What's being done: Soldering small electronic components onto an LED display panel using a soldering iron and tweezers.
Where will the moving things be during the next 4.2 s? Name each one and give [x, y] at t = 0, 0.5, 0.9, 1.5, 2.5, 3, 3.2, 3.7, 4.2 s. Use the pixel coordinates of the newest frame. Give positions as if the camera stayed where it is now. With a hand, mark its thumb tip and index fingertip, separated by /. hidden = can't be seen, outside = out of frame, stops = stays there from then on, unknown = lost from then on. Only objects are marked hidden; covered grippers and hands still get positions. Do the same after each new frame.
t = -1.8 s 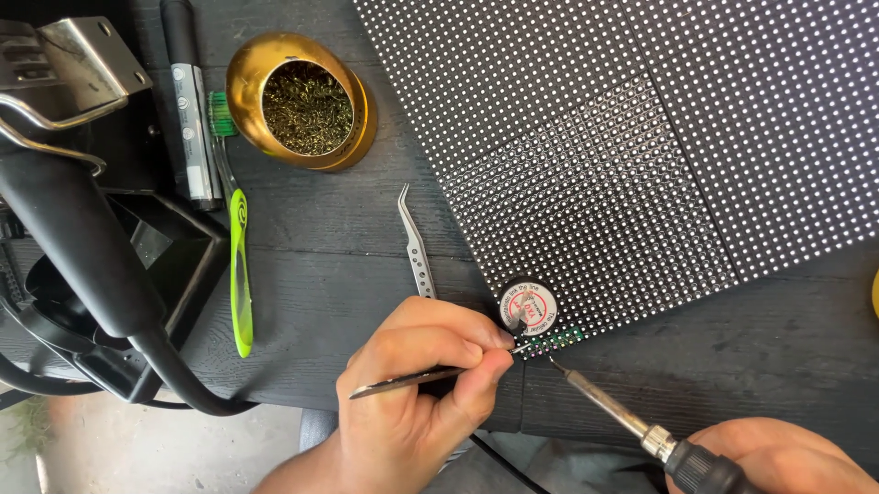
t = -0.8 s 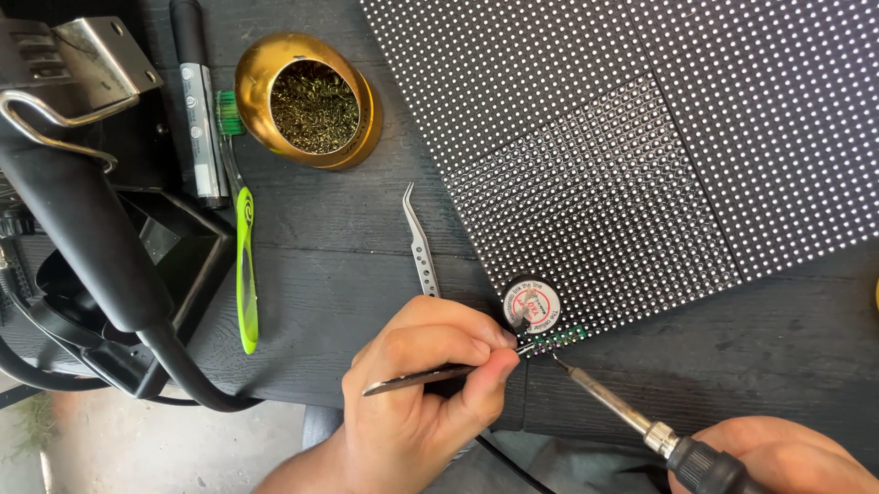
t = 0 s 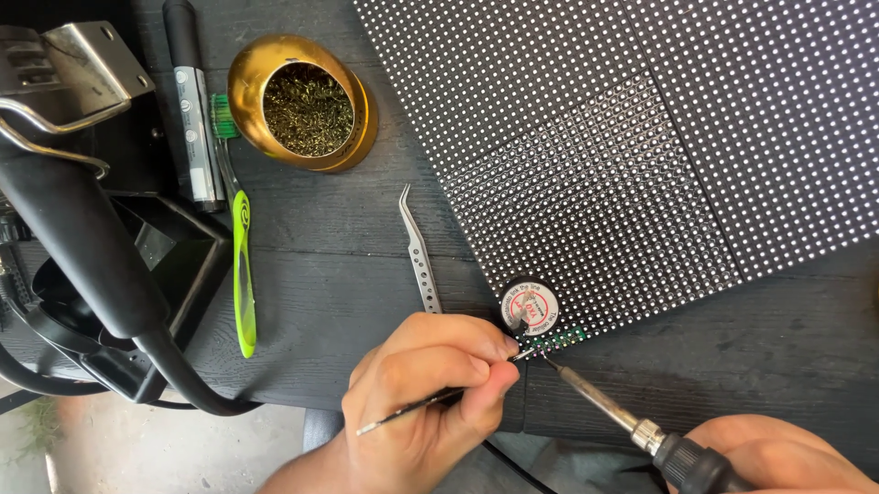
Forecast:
soldering iron with black grip: [648, 436] [637, 433] [635, 430] [634, 431] [640, 427] [637, 424] stops
black tweezers: [437, 398] [452, 411] [455, 414] [457, 417] [445, 418] stops
left hand: [505, 376]/[472, 375] [513, 382]/[485, 381] [516, 384]/[488, 382] [518, 385]/[490, 387] [507, 385]/[478, 384] stops
right hand: outside outside/[659, 492] outside/[652, 490] outside outside stops

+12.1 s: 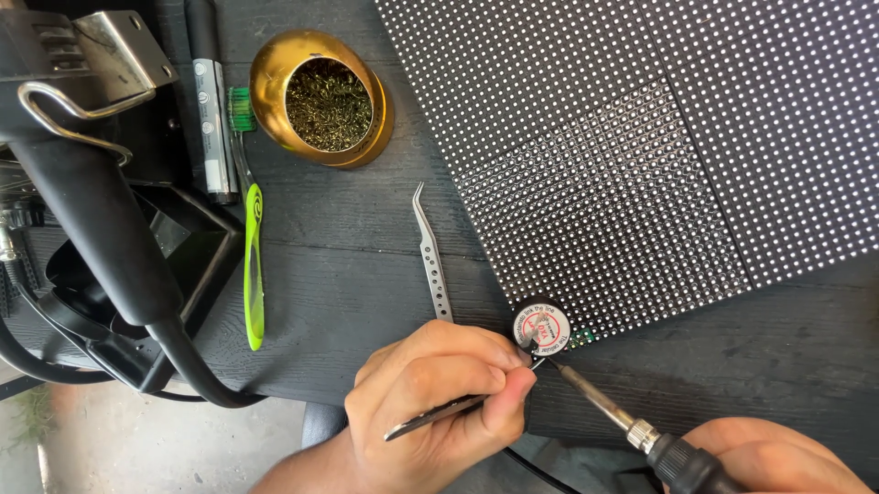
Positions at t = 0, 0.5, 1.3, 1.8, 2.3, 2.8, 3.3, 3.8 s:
soldering iron with black grip: hidden hidden [651, 446] [648, 443] [651, 448] [649, 441] outside hidden
black tweezers: [455, 406] [456, 405] [453, 403] [452, 405] [424, 414] [411, 373] [323, 351] [337, 267]
left hand: [533, 374]/[494, 379] [530, 370]/[496, 381] [527, 368]/[492, 377] [527, 375]/[492, 384] [497, 410]/[459, 398] [440, 432]/[321, 338] [329, 470]/[313, 364] [365, 331]/[328, 274]

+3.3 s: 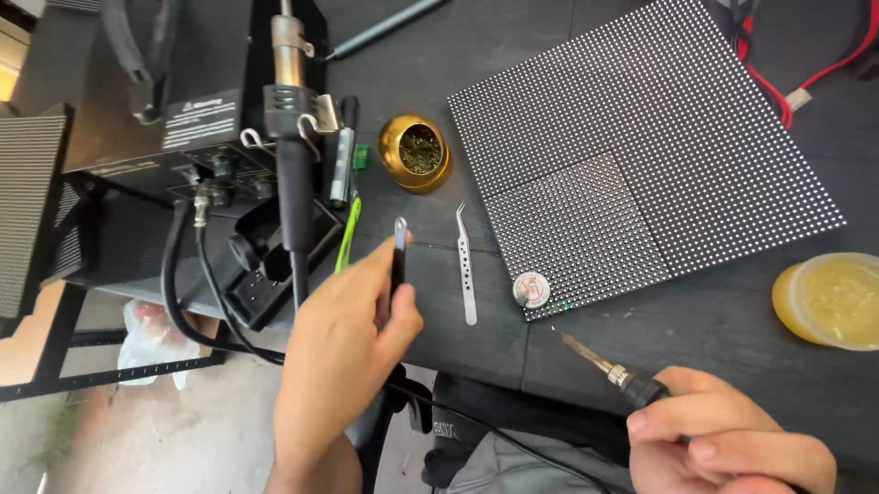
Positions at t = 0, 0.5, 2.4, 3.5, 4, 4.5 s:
soldering iron with black grip: [618, 376] [806, 411] [599, 357] [576, 388] [576, 391] [577, 397]
black tweezers: [398, 268] [403, 247] stops
blue spool of solder wire: hidden outside [483, 302] [484, 270] [487, 272] [491, 271]
left hand: [405, 296]/[408, 235] [423, 266]/[403, 237] [502, 294]/[519, 288] [503, 275]/[504, 275] stops
right hand: [787, 490]/[718, 454] outside/[799, 460] [658, 413]/[643, 378] [615, 415]/[618, 436] [620, 419]/[614, 436] [623, 425]/[614, 436]

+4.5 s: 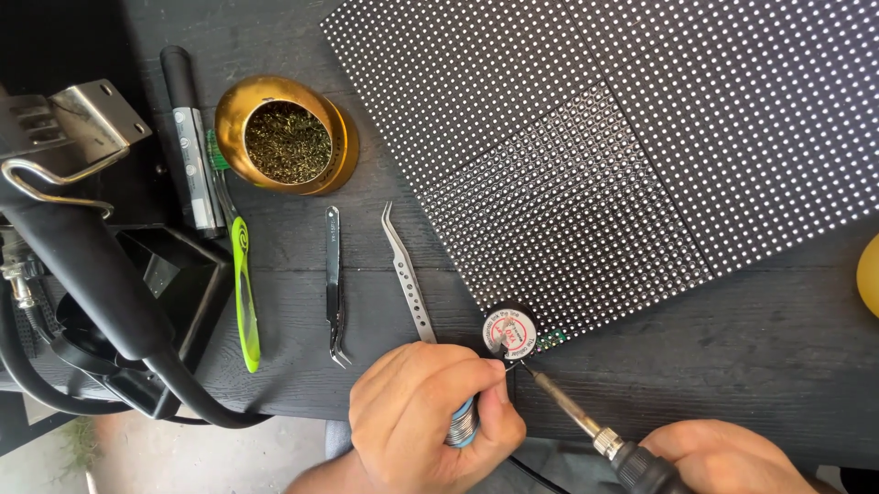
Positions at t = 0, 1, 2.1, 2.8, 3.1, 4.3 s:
silver curved tweezers with holes: [405, 274] [405, 274] [405, 274] [405, 274] [405, 274] [410, 301]
blue spool of solder wire: [463, 423] [466, 425] [466, 426] [425, 409] [327, 357] [301, 277]
left hand: [494, 374]/[495, 371] [496, 370]/[499, 369] [495, 376]/[497, 371] [401, 413]/[407, 381] [343, 349]/[311, 332] [372, 328]/[392, 313]
right hand: outside/[661, 491] [674, 491]/[655, 485] outside outside outside outside

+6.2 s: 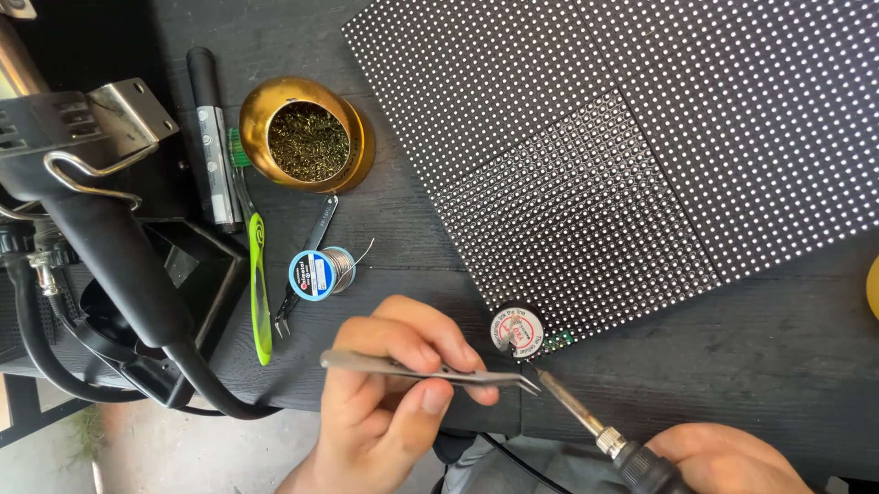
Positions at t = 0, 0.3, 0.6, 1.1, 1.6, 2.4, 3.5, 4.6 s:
silver curved tweezers with holes: [429, 373] [418, 380] [415, 383] [414, 384] [414, 386] [414, 389] stops
left hand: [435, 385]/[424, 363] [434, 377]/[412, 366] [439, 379]/[414, 372] [435, 379]/[410, 372] [445, 371]/[417, 372] [445, 378]/[418, 376] stops

